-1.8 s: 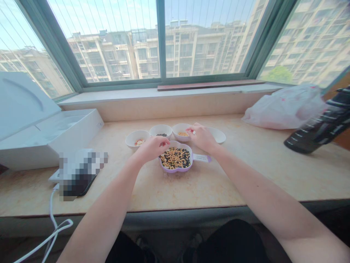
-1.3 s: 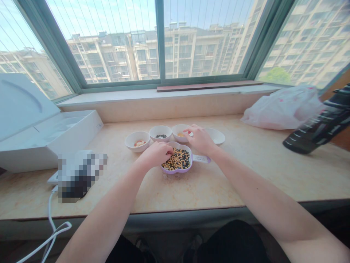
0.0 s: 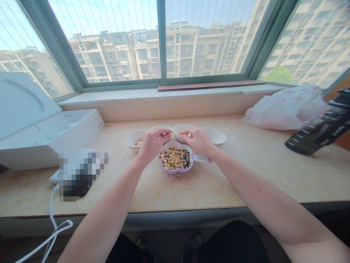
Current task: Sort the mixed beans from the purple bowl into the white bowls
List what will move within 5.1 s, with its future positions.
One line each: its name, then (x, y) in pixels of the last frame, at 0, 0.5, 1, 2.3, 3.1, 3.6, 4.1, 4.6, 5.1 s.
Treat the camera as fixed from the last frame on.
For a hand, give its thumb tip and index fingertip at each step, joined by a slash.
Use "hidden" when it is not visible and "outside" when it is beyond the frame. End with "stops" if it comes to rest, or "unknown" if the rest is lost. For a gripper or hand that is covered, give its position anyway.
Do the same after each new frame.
pinch of mixed beans: (170, 134) (166, 131) (164, 129) (171, 136) (175, 143) (182, 132) (188, 131) hidden hidden
left hand: (170, 136)/(173, 134) (166, 131)/(166, 127) (164, 129)/(164, 127) (175, 134)/(171, 140) (177, 142)/(177, 139) (169, 141)/(171, 139) (173, 157)/(175, 160) (172, 160)/(173, 165) (172, 159)/(173, 164)
right hand: (182, 136)/(180, 137) (182, 136)/(180, 138) (180, 137)/(179, 138) (177, 137)/(176, 142) (176, 142)/(176, 145) (182, 133)/(180, 132) (188, 132)/(187, 133) (190, 131)/(187, 131) (186, 134)/(185, 133)

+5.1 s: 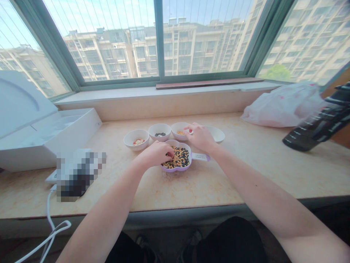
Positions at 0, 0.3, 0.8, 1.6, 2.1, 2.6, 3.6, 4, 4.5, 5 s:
pinch of mixed beans: (171, 156) (170, 152) (167, 132) (164, 129) (165, 134) (169, 136) (171, 141) (186, 126) (187, 127) hidden
left hand: (170, 158)/(172, 162) (173, 155)/(174, 158) (167, 132)/(164, 133) (165, 126)/(162, 129) (168, 127)/(166, 138) (172, 130)/(168, 142) (177, 136)/(169, 148) (171, 137)/(169, 144) (171, 150)/(174, 153) (171, 158)/(175, 161)
right hand: (184, 132)/(184, 131) (184, 132)/(183, 131) (180, 135)/(178, 136) (175, 144)/(173, 147) (175, 144)/(173, 147) (174, 139)/(172, 140) (171, 142)/(169, 142) (184, 127)/(183, 128) (188, 129)/(185, 128) (183, 132)/(181, 133)

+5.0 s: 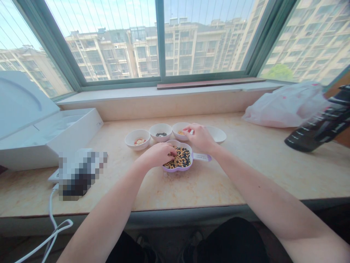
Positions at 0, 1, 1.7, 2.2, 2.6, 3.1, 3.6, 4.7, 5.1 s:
pinch of mixed beans: (173, 156) (172, 140) (164, 128) (167, 130) (167, 132) (169, 135) (172, 141) (188, 128) hidden
left hand: (172, 158)/(176, 161) (173, 142)/(170, 143) (164, 128)/(164, 127) (168, 130)/(169, 128) (167, 125)/(169, 132) (171, 130)/(170, 138) (179, 136)/(169, 147) (175, 159)/(177, 160) (172, 162)/(177, 164)
right hand: (184, 132)/(182, 133) (182, 133)/(181, 134) (181, 134)/(179, 135) (181, 135)/(179, 136) (180, 135)/(179, 136) (177, 135)/(175, 137) (172, 144)/(170, 143) (189, 130)/(185, 129) (186, 131)/(184, 128)

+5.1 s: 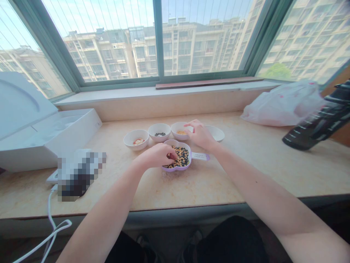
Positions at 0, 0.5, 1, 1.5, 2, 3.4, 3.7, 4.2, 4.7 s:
pinch of yellow beans: (175, 159) (173, 153) (169, 134) (163, 133) (165, 133) (171, 137) (172, 139) (174, 141) (180, 132)
left hand: (171, 162)/(176, 164) (173, 155)/(175, 159) (171, 134)/(169, 142) (167, 126)/(163, 138) (168, 127)/(162, 140) (173, 137)/(169, 138) (172, 138)/(170, 139) (175, 141)/(173, 143) (171, 144)/(173, 143)
right hand: (185, 130)/(183, 127) (186, 130)/(184, 128) (188, 127)/(184, 128) (185, 128)/(184, 128) (183, 127)/(182, 129) (174, 138)/(172, 140) (173, 140)/(172, 145) (173, 143)/(175, 147) (179, 134)/(181, 136)

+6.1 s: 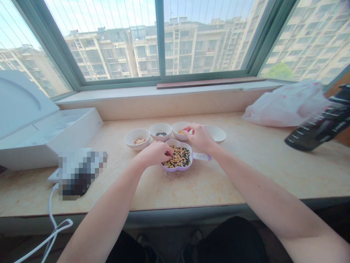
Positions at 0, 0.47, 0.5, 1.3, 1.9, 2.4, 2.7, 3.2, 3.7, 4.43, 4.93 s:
pinch of mixed beans: (170, 155) (171, 139) (171, 137) (166, 130) (173, 136) (175, 140) (176, 140) (185, 125) (188, 124) hidden hidden
left hand: (170, 157)/(171, 161) (172, 140)/(170, 141) (172, 139)/(170, 140) (166, 130)/(163, 131) (173, 137)/(172, 138) (175, 140)/(176, 141) (175, 140)/(177, 141) (171, 144)/(173, 145) (174, 157)/(177, 159) (184, 162)/(187, 162) (181, 162)/(183, 167)
right hand: (183, 132)/(182, 133) (183, 132)/(182, 134) (183, 132)/(182, 134) (182, 133)/(181, 134) (182, 133)/(180, 134) (177, 141)/(173, 145) (174, 141)/(174, 146) (184, 126)/(184, 128) (188, 124)/(187, 125) (187, 129)/(185, 128) (184, 131)/(183, 130)

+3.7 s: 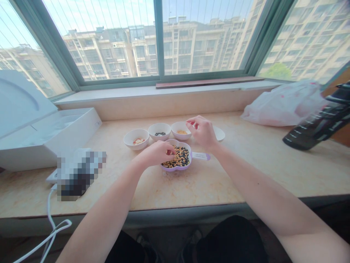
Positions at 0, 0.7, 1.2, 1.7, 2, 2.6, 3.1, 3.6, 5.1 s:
small pale bean: hidden hidden hidden hidden hidden (181, 162) (171, 135) (159, 126) (175, 137)
left hand: (173, 157)/(177, 158) (183, 161)/(186, 162) (180, 162)/(182, 167) (180, 163)/(184, 166) (181, 164)/(182, 168) (181, 164)/(182, 169) (172, 135)/(173, 139) (158, 120)/(159, 129) (174, 138)/(174, 138)
right hand: (187, 123)/(186, 125) (186, 129)/(184, 128) (183, 130)/(182, 130) (183, 131)/(182, 131) (183, 131)/(182, 131) (182, 132)/(181, 132) (183, 131)/(182, 130) (178, 135)/(176, 136) (174, 135)/(178, 145)

